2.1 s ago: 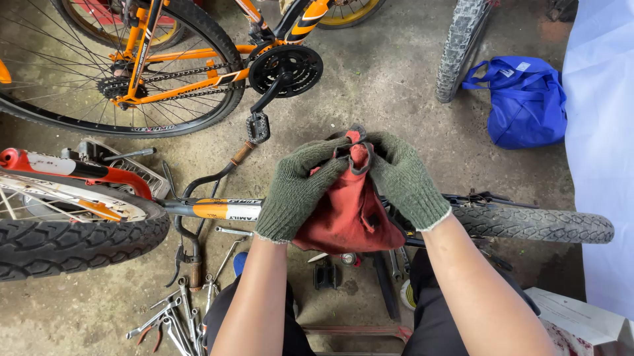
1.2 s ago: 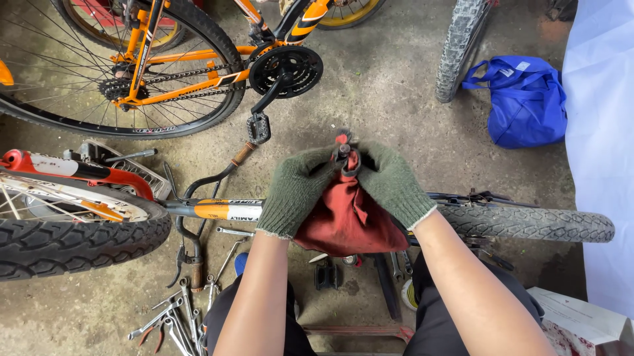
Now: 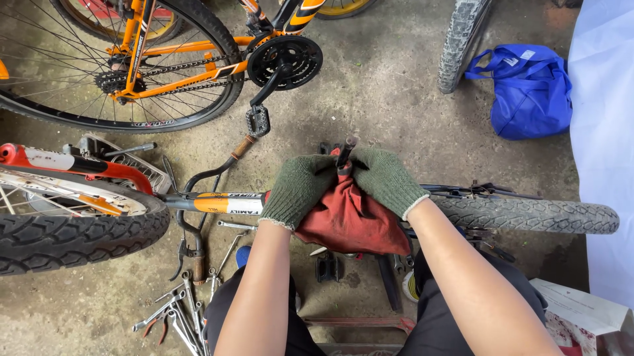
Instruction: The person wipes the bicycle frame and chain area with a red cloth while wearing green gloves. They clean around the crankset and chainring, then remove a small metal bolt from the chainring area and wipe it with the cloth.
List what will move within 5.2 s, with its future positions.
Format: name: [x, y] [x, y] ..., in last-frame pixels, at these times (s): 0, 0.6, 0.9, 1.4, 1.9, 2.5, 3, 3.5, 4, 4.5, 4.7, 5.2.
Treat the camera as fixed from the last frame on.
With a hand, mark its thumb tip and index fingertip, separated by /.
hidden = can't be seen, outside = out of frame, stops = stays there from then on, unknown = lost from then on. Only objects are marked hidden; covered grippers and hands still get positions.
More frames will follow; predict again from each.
red cloth: [349, 218] [351, 207] [349, 217] [350, 202] [347, 216] [346, 207] [349, 203] [349, 220] [350, 202] stops
left hand: [330, 174]/[336, 163] [341, 162]/[344, 146] [330, 172]/[337, 161] [339, 157]/[341, 140] [332, 173]/[342, 156] [332, 162]/[337, 147] [335, 157]/[341, 140] [333, 172]/[339, 158] [338, 157]/[342, 136] [343, 154]/[343, 141] [345, 156]/[345, 142] [340, 162]/[338, 154]
right hand: [353, 169]/[345, 158] [356, 159]/[348, 138] [353, 168]/[346, 160] [360, 153]/[357, 132] [351, 165]/[347, 155] [353, 160]/[345, 139] [359, 156]/[354, 135] [352, 165]/[347, 154] [360, 155]/[355, 134] [358, 150]/[353, 124] [354, 153]/[345, 128] [346, 149]/[334, 128]

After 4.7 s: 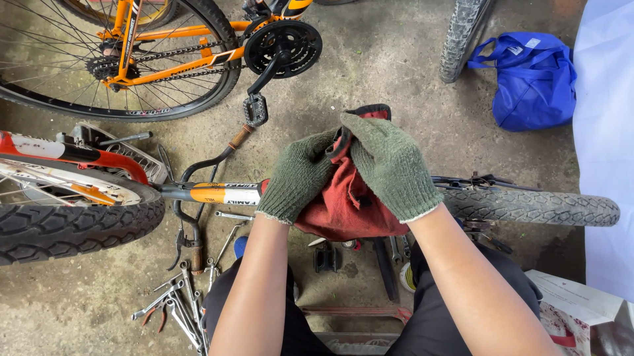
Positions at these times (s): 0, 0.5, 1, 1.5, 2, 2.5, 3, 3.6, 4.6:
red cloth: [349, 199] [345, 197] [348, 199] [349, 196] [346, 208] [343, 192] [334, 229] [338, 277] [320, 220]
upside-down FAMILY bicycle: [295, 197] [293, 196] [295, 198] [297, 197] [295, 197] [293, 196] [292, 209] [285, 231] [287, 209]
black crank arm: hidden hidden hidden [348, 133] [352, 138] [353, 130] [345, 155] stops
left hand: [344, 147]/[345, 133] [339, 154]/[337, 146] [338, 148]/[336, 136] [341, 143]/[341, 123] [339, 149]/[342, 141] [325, 145]/[331, 139] [316, 224]/[318, 187] [315, 266]/[314, 246] [299, 210]/[298, 189]
right hand: [354, 144]/[345, 119] [346, 141]/[334, 119] [356, 141]/[357, 139] [358, 147]/[358, 137] [353, 174]/[352, 165] [357, 147]/[347, 138] [352, 225]/[346, 186] [366, 277]/[365, 244] [336, 216]/[340, 199]

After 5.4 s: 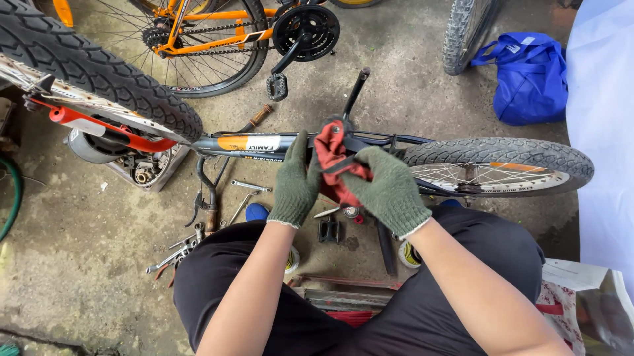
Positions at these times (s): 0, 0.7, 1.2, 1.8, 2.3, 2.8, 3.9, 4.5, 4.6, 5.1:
red cloth: [335, 165] [350, 183] [345, 183] [355, 187] [362, 189] [376, 189] [337, 134] [337, 142] [336, 143] [329, 146]
left hand: [318, 160]/[304, 130] [350, 165]/[344, 127] [327, 154]/[312, 122] [339, 156]/[313, 119] [342, 163]/[329, 126] [334, 160]/[323, 131] [306, 124]/[288, 93] [325, 138]/[319, 118] [323, 137]/[321, 119] [318, 133]/[322, 118]
right hand: [343, 174]/[354, 159] [345, 200]/[362, 201] [341, 198]/[346, 195] [364, 194]/[377, 195] [380, 195]/[389, 189] [393, 187]/[396, 179] [368, 128]/[390, 82] [351, 143]/[354, 125] [348, 140]/[353, 126] [334, 150]/[335, 126]

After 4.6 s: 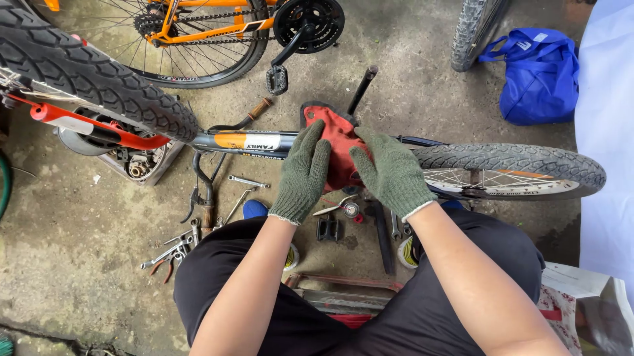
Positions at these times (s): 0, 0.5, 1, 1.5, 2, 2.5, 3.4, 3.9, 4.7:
red cloth: [339, 148] [331, 151] [335, 148] [341, 152] [344, 205] [339, 202] [349, 179] [351, 207] [364, 210]
left hand: [325, 143]/[323, 122] [319, 137]/[324, 120] [310, 139]/[313, 121] [317, 145]/[313, 128] [323, 178]/[316, 176] [326, 183]/[322, 176] [367, 169]/[342, 149] [353, 193]/[342, 178] [319, 162]/[314, 136]
right hand: [351, 145]/[357, 129] [336, 157]/[337, 131] [339, 159]/[342, 130] [345, 170]/[334, 160] [342, 231]/[332, 225] [344, 201]/[352, 183] [366, 184]/[369, 174] [354, 217]/[368, 180] [382, 178]/[389, 171]

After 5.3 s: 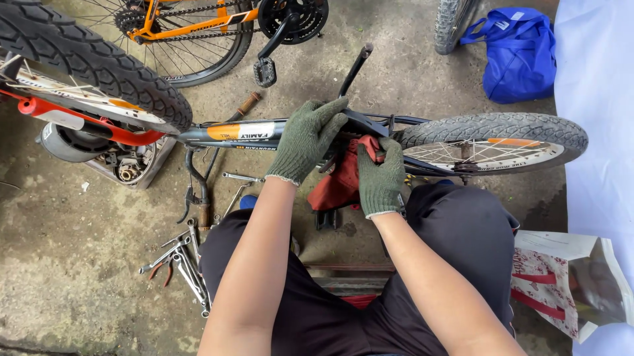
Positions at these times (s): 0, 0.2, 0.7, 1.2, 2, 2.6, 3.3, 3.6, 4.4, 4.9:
red cloth: [344, 178] [347, 176] [346, 177] [360, 178] [373, 165] [368, 155] [362, 157] [364, 157] [374, 156] [369, 167]
black crank arm: [355, 70] [355, 70] [344, 72] [366, 74] [371, 84] [374, 85] [365, 74] [352, 71] [344, 71] [346, 73]
left hand: [342, 117]/[349, 100] [340, 117]/[348, 101] [333, 110]/[341, 104] [337, 109]/[344, 104] [336, 107]/[339, 106] [337, 109]/[340, 108] [322, 83]/[340, 105] [319, 89]/[333, 109] [326, 95]/[337, 116] [328, 99]/[332, 111]
right hand: [360, 143]/[377, 143] [355, 150]/[370, 139] [357, 163]/[364, 141] [372, 160]/[378, 143] [376, 155]/[382, 133] [380, 139]/[383, 120] [362, 120]/[359, 96] [352, 115]/[348, 89] [370, 139]/[363, 111] [379, 143]/[375, 117]

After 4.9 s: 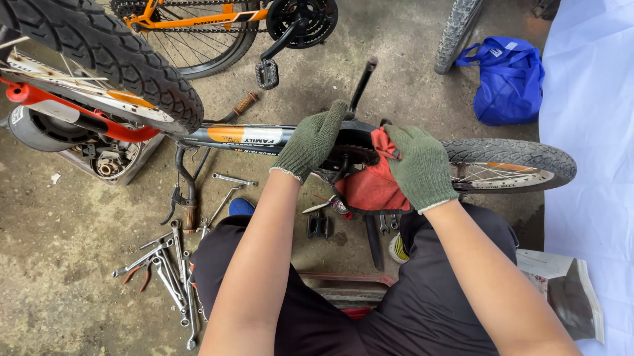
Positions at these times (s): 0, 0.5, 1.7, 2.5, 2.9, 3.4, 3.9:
red cloth: [376, 178] [381, 167] [383, 164] [383, 181] [378, 181] [408, 218] [362, 180]
black crank arm: [362, 85] [362, 86] [354, 85] [376, 89] stops
left hand: [345, 109]/[344, 120] [344, 105]/[353, 130] [340, 124]/[344, 116] [336, 128]/[339, 119] [341, 132]/[344, 122] [333, 153]/[321, 127] [354, 194]/[333, 162]
right hand: [387, 155]/[385, 130] [357, 137]/[355, 112] [368, 144]/[365, 123] [398, 148]/[406, 130] [384, 154]/[392, 136] [431, 187]/[434, 172] [388, 156]/[396, 157]

